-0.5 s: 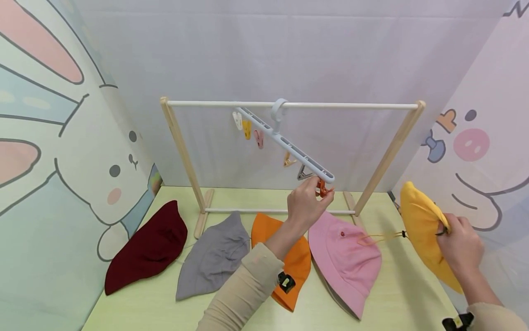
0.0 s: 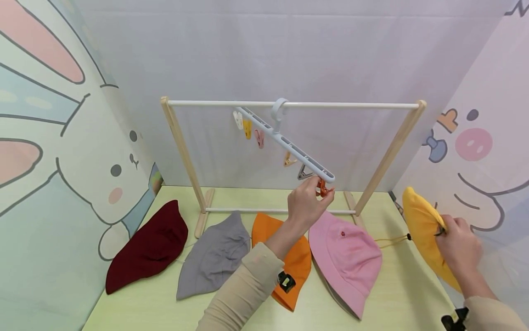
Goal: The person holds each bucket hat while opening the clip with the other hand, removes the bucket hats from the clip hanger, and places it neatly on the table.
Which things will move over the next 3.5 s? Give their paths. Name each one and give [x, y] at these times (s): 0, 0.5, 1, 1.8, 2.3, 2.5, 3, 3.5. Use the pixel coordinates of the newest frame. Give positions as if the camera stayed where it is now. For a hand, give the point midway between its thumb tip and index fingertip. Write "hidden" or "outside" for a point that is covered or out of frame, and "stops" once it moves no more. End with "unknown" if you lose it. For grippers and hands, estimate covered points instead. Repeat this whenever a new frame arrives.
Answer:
yellow bucket hat: [427, 236] [420, 241] [411, 240] [398, 240] [412, 251] [413, 252] [413, 254] hidden
right hand: [448, 228] [438, 235] [425, 238] [405, 244] [399, 252] [397, 254] [393, 259] unknown

